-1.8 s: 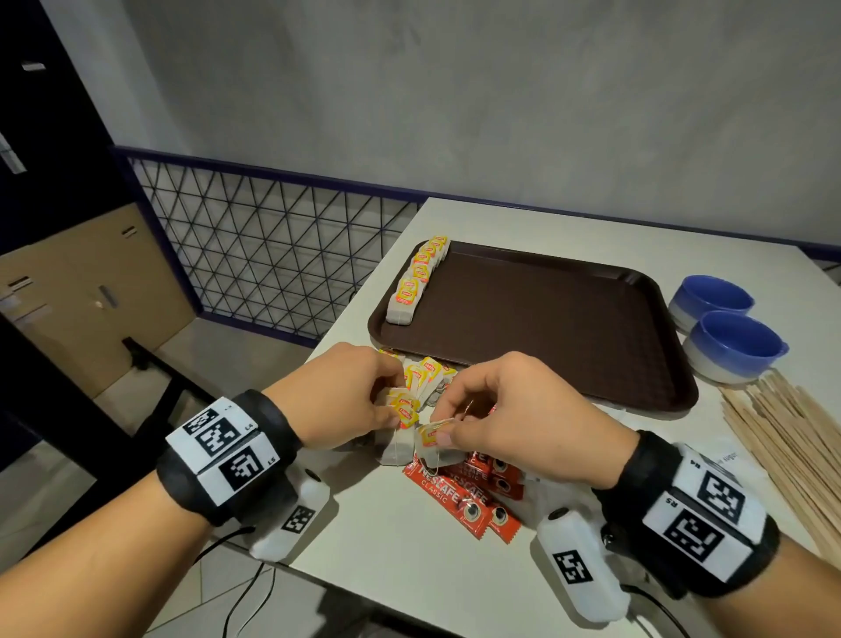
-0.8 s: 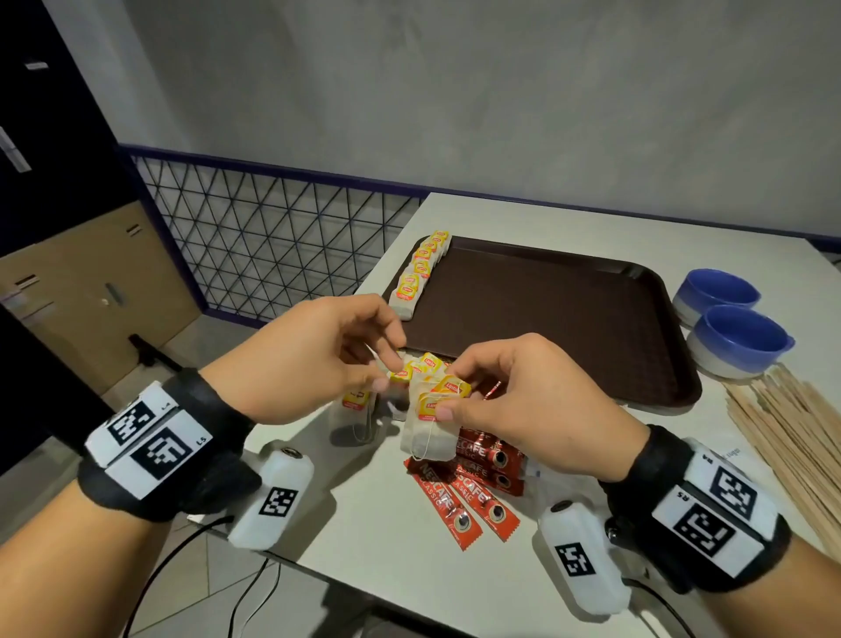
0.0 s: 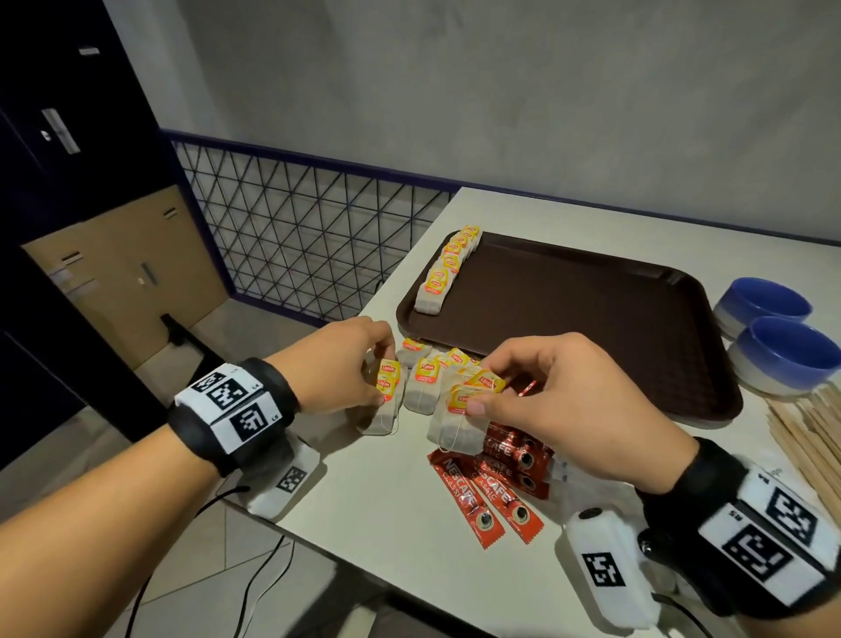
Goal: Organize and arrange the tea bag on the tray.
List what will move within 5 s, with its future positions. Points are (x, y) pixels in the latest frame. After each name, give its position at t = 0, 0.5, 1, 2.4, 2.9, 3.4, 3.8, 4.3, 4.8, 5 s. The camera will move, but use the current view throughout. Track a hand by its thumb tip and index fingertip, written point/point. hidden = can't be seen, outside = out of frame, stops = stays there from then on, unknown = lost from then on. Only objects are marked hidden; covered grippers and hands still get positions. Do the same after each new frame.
bunch of yellow-tagged tea bags: (464, 414) (464, 421) (467, 405) (458, 278) (417, 273) (368, 263) (372, 264) (384, 264) (399, 265) (394, 265)
yellow-tagged tea bag: (384, 397) (386, 392) (465, 358) hidden hidden hidden hidden hidden hidden hidden
yellow-tagged tea bag: hidden hidden hidden hidden (440, 285) (450, 261) (423, 300) stops
left hand: (387, 396)/(393, 362) (393, 391)/(389, 369) (448, 379)/(451, 344) (469, 290)/(483, 277) (434, 285)/(447, 278) (382, 281)/(385, 268) (382, 285)/(388, 269) (393, 285)/(401, 272) (420, 293)/(428, 275) (420, 292)/(428, 274)
right hand: (463, 402)/(475, 388) (464, 415)/(474, 402) (468, 401)/(474, 378) (484, 267)/(487, 248) (446, 272)/(449, 270) (460, 257)/(460, 251) (438, 295)/(438, 292) (429, 249)/(428, 247) (417, 265)/(412, 258) (414, 265)/(411, 258)

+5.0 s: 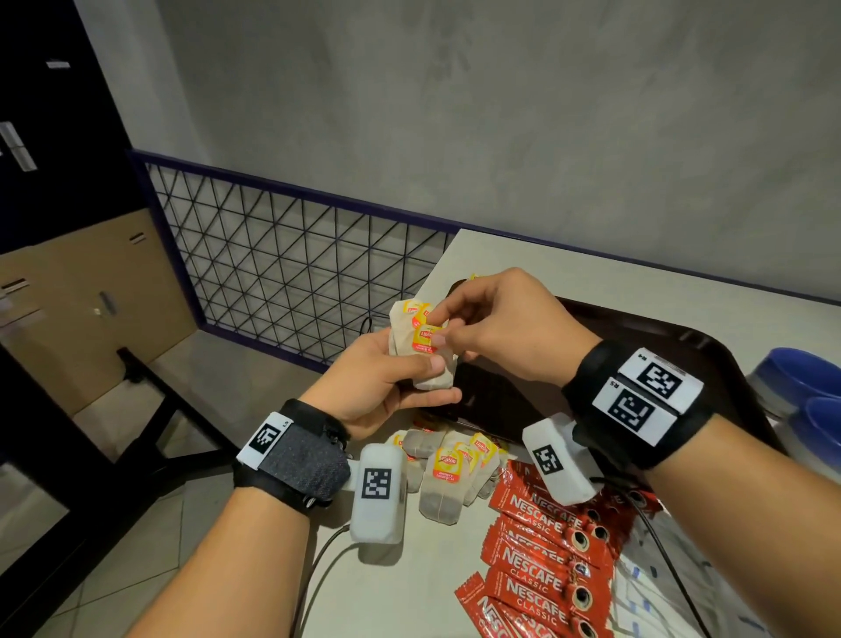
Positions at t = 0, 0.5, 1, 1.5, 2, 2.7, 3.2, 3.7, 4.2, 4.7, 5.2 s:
bunch of yellow-tagged tea bags: (410, 332) (404, 322) (395, 329) (369, 321) (373, 323) (389, 324) (422, 327) (436, 338) (435, 333) (433, 333) (426, 325)
yellow-tagged tea bag: (431, 353) (447, 336) (462, 330) (440, 386) (440, 379) (439, 381) hidden hidden hidden hidden hidden
yellow-tagged tea bag: hidden hidden hidden hidden hidden hidden (447, 354) (477, 365) (471, 362) (468, 361) (459, 358)
left hand: (440, 365)/(450, 344) (427, 345)/(438, 329) (416, 340)/(419, 331) (389, 331)/(385, 324) (391, 335)/(390, 326) (392, 354)/(396, 332) (428, 358)/(445, 349) (452, 365)/(467, 354) (452, 353)/(469, 345) (449, 343)/(465, 341) (439, 329)/(460, 331)
right hand: (435, 334)/(432, 325) (461, 315)/(458, 309) (471, 311)/(470, 305) (448, 373)/(445, 369) (455, 363)/(457, 356) (455, 378)/(465, 377) (465, 340)/(463, 327) (496, 343)/(487, 339) (478, 365)/(483, 340) (477, 346)/(468, 323) (465, 334)/(454, 321)

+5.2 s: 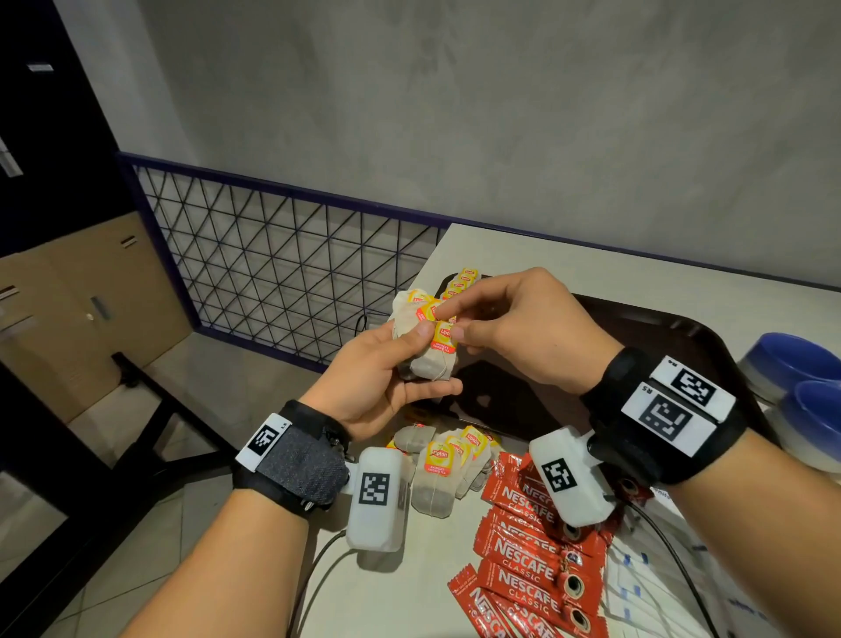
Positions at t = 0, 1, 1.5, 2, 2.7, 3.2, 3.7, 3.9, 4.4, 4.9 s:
bunch of yellow-tagged tea bags: (414, 320) (417, 323) (411, 328) (410, 331) (415, 333) (424, 336) (430, 332) (427, 334) (418, 328) (403, 326)
yellow-tagged tea bag: (438, 350) (459, 339) (511, 283) (496, 280) (494, 275) (496, 268) (496, 268) (496, 268) (496, 268) hidden
left hand: (427, 323)/(449, 325) (433, 327)/(450, 327) (426, 328)/(441, 334) (422, 350)/(443, 348) (436, 351)/(446, 347) (420, 360)/(445, 349) (446, 354)/(464, 348) (451, 356)/(466, 347) (436, 352)/(452, 334) (430, 318)/(440, 330)
right hand: (453, 328)/(441, 315) (462, 331)/(463, 327) (512, 277)/(509, 277) (500, 282)/(500, 279) (498, 273)/(504, 267) (472, 268)/(469, 268) (455, 341)/(457, 323) (455, 337)/(462, 332) (473, 329)/(480, 322) (464, 318)/(467, 308)

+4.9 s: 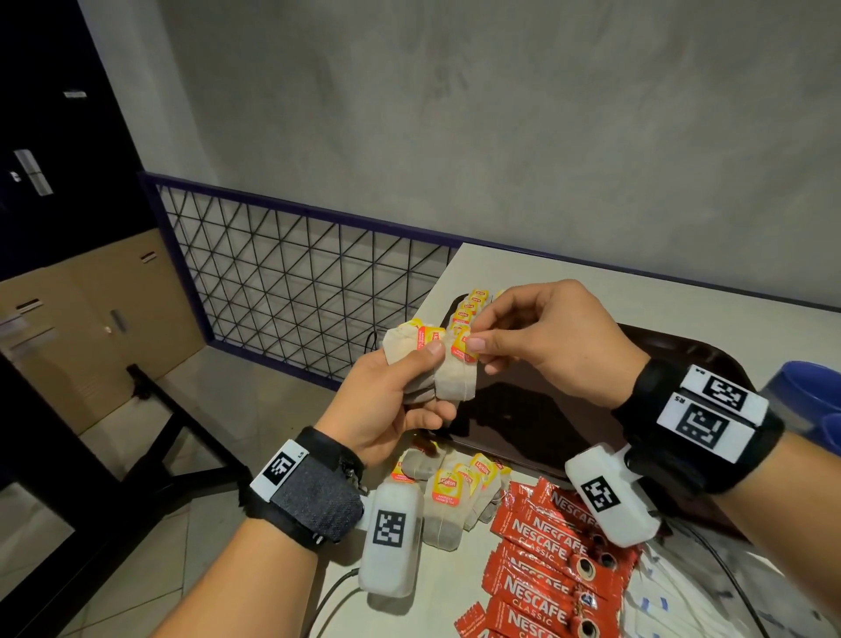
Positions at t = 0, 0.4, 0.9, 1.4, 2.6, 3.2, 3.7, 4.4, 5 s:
bunch of yellow-tagged tea bags: (413, 350) (415, 350) (407, 346) (412, 354) (411, 353) (432, 352) (432, 351) (433, 356) (425, 349)
yellow-tagged tea bag: (457, 364) (458, 369) (463, 360) (508, 313) stops
yellow-tagged tea bag: hidden hidden hidden hidden hidden (452, 360) (459, 365) (461, 381) (451, 369)
left hand: (440, 343)/(450, 354) (440, 344)/(451, 356) (434, 339)/(447, 353) (438, 353)/(451, 356) (433, 364)/(445, 361) (450, 368)/(474, 361) (457, 366)/(473, 368) (460, 373)/(471, 374) (463, 365)/(468, 370)
right hand: (474, 343)/(477, 333) (466, 344)/(458, 337) (468, 342)/(463, 331) (509, 305)/(507, 298) (512, 293)/(514, 293) (470, 336)/(469, 325) (491, 364)/(497, 360) (500, 348)/(499, 349) (502, 367)/(497, 356)

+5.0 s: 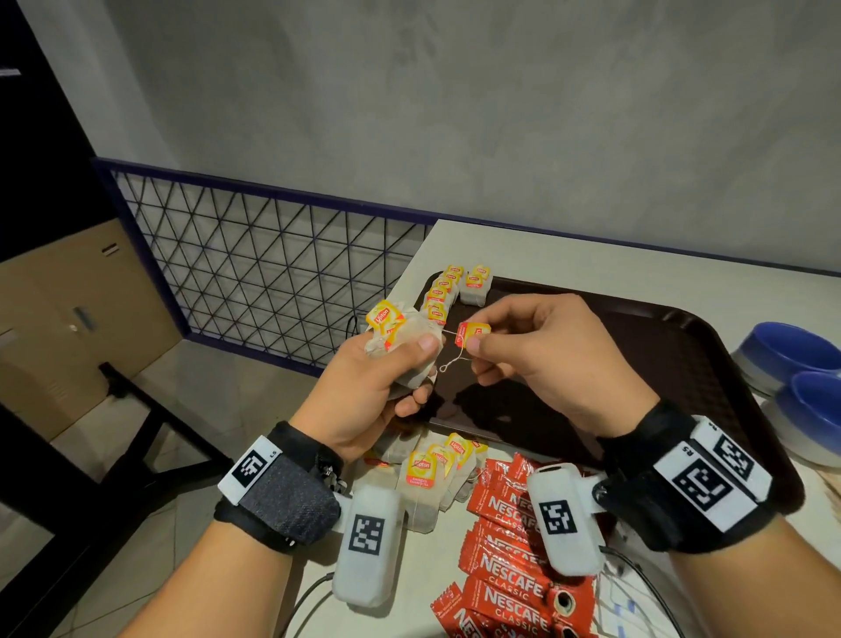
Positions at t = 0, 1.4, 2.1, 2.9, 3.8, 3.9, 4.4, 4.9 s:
bunch of yellow-tagged tea bags: (392, 329) (366, 316) (403, 327) (394, 330) (378, 317) (380, 317) (408, 336) (418, 346)
yellow-tagged tea bag: (420, 347) (396, 333) (436, 356) (464, 366) (441, 334) (442, 338) (459, 382) (460, 398)
left hand: (432, 343)/(438, 348) (400, 319)/(405, 328) (438, 344)/(458, 347) (426, 327)/(444, 339) (420, 331)/(430, 340) (424, 332)/(433, 343) (449, 366)/(456, 372) (455, 382)/(455, 372)
right hand: (473, 342)/(467, 332) (445, 405)/(439, 408) (461, 333)/(463, 339) (477, 340)/(477, 342) (440, 399)/(429, 391) (441, 394)/(434, 388) (484, 361)/(477, 368) (469, 365)/(469, 360)

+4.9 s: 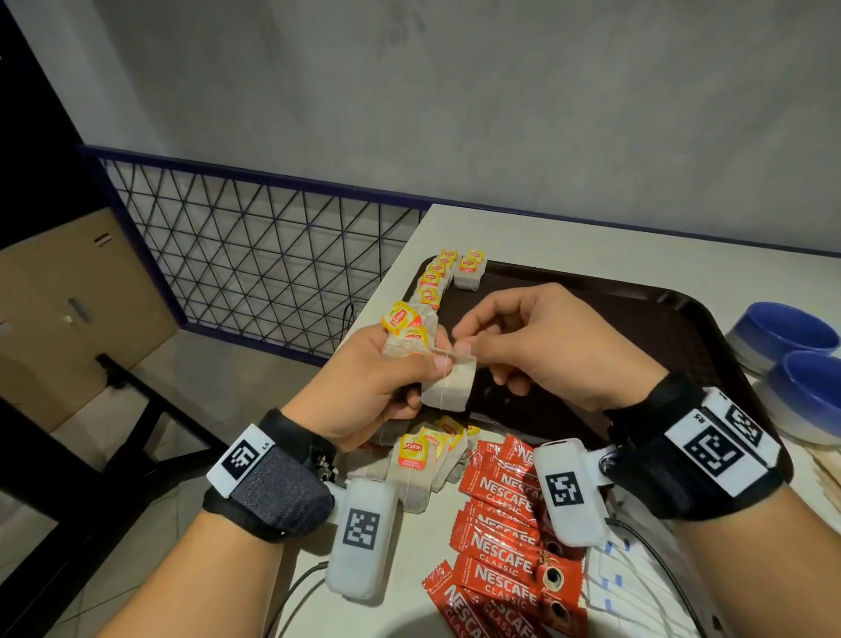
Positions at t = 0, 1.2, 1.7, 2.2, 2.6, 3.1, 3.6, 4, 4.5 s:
bunch of yellow-tagged tea bags: (407, 329) (407, 331) (397, 323) (385, 311) (391, 314) (389, 312) (391, 323) stops
yellow-tagged tea bag: (449, 380) (448, 378) (443, 365) (437, 344) (443, 348) (444, 347) (450, 350) (456, 347) (441, 324)
left hand: (444, 365)/(445, 355) (440, 357)/(444, 363) (431, 344)/(437, 348) (423, 321)/(430, 327) (430, 325)/(441, 332) (425, 324)/(439, 331) (441, 348)/(445, 330) stops
right hand: (459, 347)/(459, 342) (461, 330)/(441, 310) (450, 333)/(451, 322) (449, 349)/(455, 343) (449, 328)/(451, 311) (453, 335)/(448, 306) (442, 347)/(446, 328) (459, 329)/(466, 330) (447, 303)/(455, 303)

